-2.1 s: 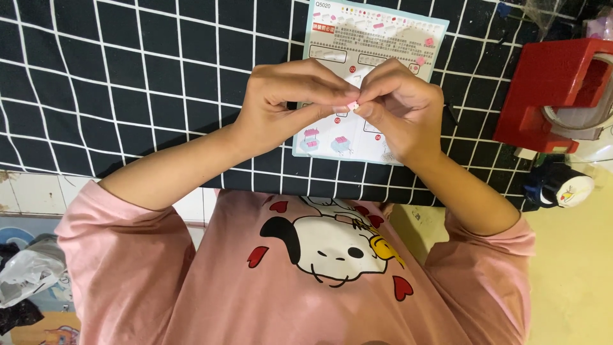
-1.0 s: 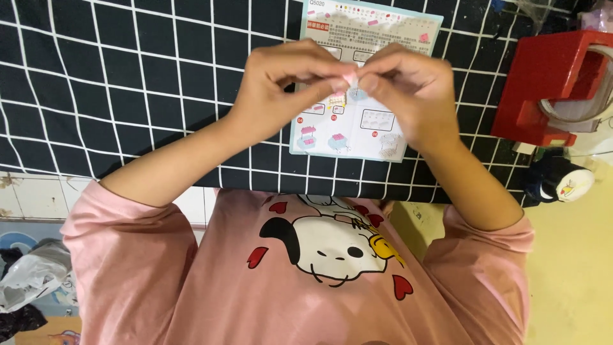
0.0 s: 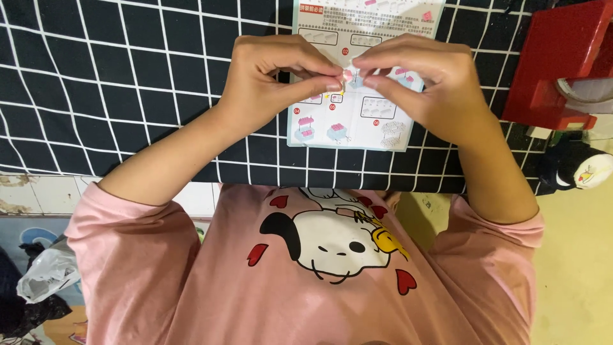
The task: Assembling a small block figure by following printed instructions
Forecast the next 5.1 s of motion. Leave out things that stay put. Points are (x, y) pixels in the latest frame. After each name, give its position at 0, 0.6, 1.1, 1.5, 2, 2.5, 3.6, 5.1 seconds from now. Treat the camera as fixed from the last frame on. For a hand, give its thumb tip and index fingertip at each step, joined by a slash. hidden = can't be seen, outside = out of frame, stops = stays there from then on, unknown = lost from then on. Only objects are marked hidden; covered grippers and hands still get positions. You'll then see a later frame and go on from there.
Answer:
pink and white block assembly: (346, 76) (351, 70) (314, 51) (296, 31) (310, 39) (314, 49) (348, 90) (350, 82)
left hand: (340, 88)/(338, 75) (345, 96)/(349, 63) (319, 60)/(309, 51) (298, 35)/(296, 21) (307, 45)/(310, 27) (311, 52)/(314, 37) (346, 93)/(346, 81) (342, 87)/(347, 79)
right hand: (361, 83)/(358, 66) (361, 71)/(360, 59) (441, 30)/(450, 35) (411, 67)/(411, 60) (421, 51)/(420, 49) (412, 71)/(406, 70) (358, 87)/(367, 85) (359, 84)/(360, 82)

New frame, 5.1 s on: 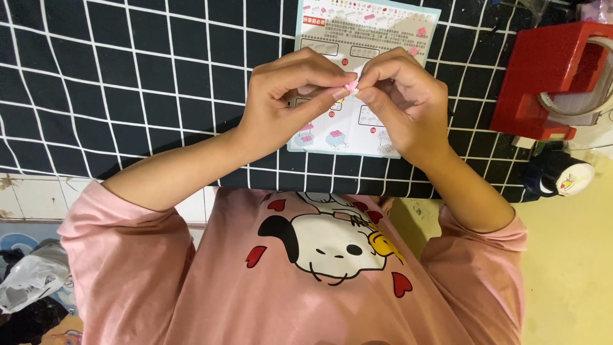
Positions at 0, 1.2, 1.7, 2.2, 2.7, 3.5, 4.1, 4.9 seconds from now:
pink and white block assembly: (351, 86) (349, 96) (283, 18) (320, 57) (343, 100) (342, 101) (342, 104) (320, 67)
tiny cream block piece: hidden hidden hidden hidden hidden (348, 100) (349, 101) (373, 58)
left hand: (344, 91)/(350, 83) (340, 104)/(348, 91) (281, 18)/(277, 11) (319, 60)/(320, 50) (344, 104)/(349, 94) (340, 103)/(345, 96) (340, 106)/(347, 97) (321, 71)/(318, 64)
right hand: (360, 89)/(360, 87) (353, 98)/(357, 85) (385, 57)/(382, 55) (361, 77)/(357, 71) (354, 95)/(351, 91) (353, 104)/(361, 81) (356, 102)/(360, 92) (382, 67)/(376, 63)

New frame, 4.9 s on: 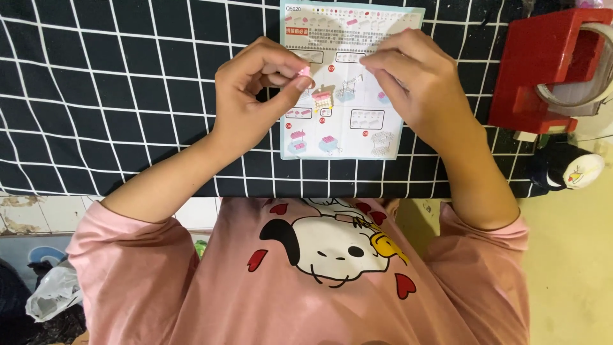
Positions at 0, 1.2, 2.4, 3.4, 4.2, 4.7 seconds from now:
pink and white block assembly: (306, 74) (296, 63) stops
left hand: (307, 78)/(304, 71) (296, 66)/(292, 59) stops
right hand: (371, 68)/(364, 64) (358, 86)/(359, 81) (387, 67)/(397, 78) (380, 65)/(376, 66) (390, 60)/(384, 45) (385, 62)/(380, 48)

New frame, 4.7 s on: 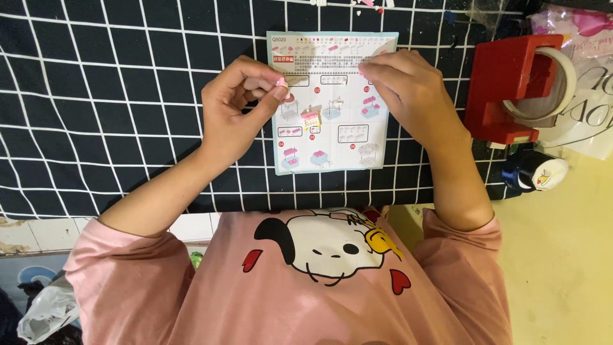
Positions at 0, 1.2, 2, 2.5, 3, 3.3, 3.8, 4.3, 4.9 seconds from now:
pink and white block assembly: (283, 84) (283, 80) (299, 94) (320, 125) (321, 125) (322, 125) (321, 128) (316, 125) (268, 68)
tiny white block piece: hidden hidden (375, 94) (335, 121) (329, 122) (327, 124) (328, 127) (331, 125) (346, 107)
small pink block piece: (362, 70) hidden (372, 44) (372, 44) (372, 44) (372, 44) (372, 44) (372, 44) hidden
left hand: (283, 88)/(279, 81) (284, 82)/(279, 78) (299, 100)/(297, 90) (317, 131)/(318, 120) (321, 133)/(321, 121) (320, 134)/(322, 122) (320, 135)/(322, 123) (312, 125)/(323, 114) (264, 59)/(267, 62)
right hand: (369, 79)/(363, 66) (379, 69)/(372, 68) (374, 99)/(375, 91) (335, 122)/(340, 120) (333, 125)/(352, 119) (334, 126)/(352, 128) (335, 128)/(356, 119) (339, 126)/(364, 115) (364, 97)/(363, 99)

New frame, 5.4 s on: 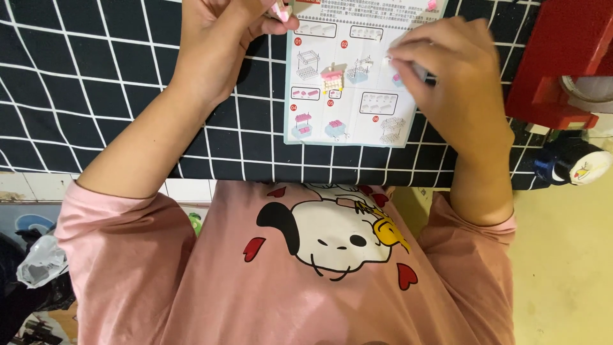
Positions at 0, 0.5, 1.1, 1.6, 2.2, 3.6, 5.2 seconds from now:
pink and white block assembly: (281, 11) (285, 16) (335, 71) (336, 82) (339, 87) (314, 51) (313, 38)
tiny cream block piece: (378, 35) (379, 35) (366, 58) (353, 80) (348, 85) hidden hidden
left hand: outside/(279, 11) (284, 4)/(282, 8) (333, 75)/(335, 64) (335, 89)/(336, 75) (340, 95)/(340, 82) (315, 48)/(325, 8) (317, 41)/(310, 33)
right hand: (395, 56)/(396, 53) (383, 41)/(380, 27) (358, 82)/(367, 79) (353, 82)/(360, 79) (349, 86)/(354, 79) (413, 36)/(410, 21) (498, 8)/(525, 42)

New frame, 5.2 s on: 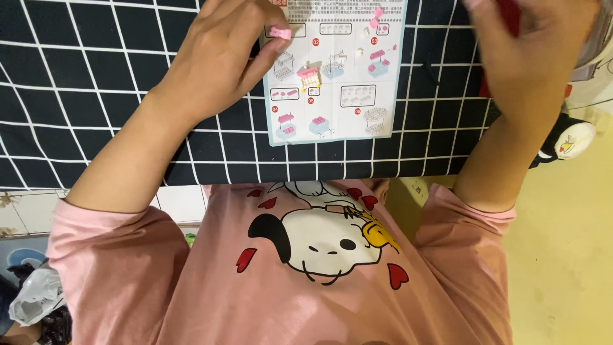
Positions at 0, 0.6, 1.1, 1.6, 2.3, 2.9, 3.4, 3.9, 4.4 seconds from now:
pink and white block assembly: (281, 34) (319, 47) (343, 30) (337, 48) (341, 61) (339, 65) (338, 65) (341, 63) (325, 71)
left hand: (285, 36)/(277, 29) (327, 60)/(326, 18) (324, 54)/(323, 16) (331, 66)/(330, 41) (330, 77)/(328, 57) (334, 84)/(329, 58) (328, 76)/(325, 62) (320, 78)/(323, 68) (312, 96)/(308, 74)
right hand: outside/(485, 24) (334, 50)/(327, 38) (358, 35)/(359, 19) (352, 49)/(350, 32) (350, 77)/(353, 48) (351, 75)/(348, 51) (346, 77)/(349, 46) (347, 73)/(353, 50) (332, 74)/(335, 54)

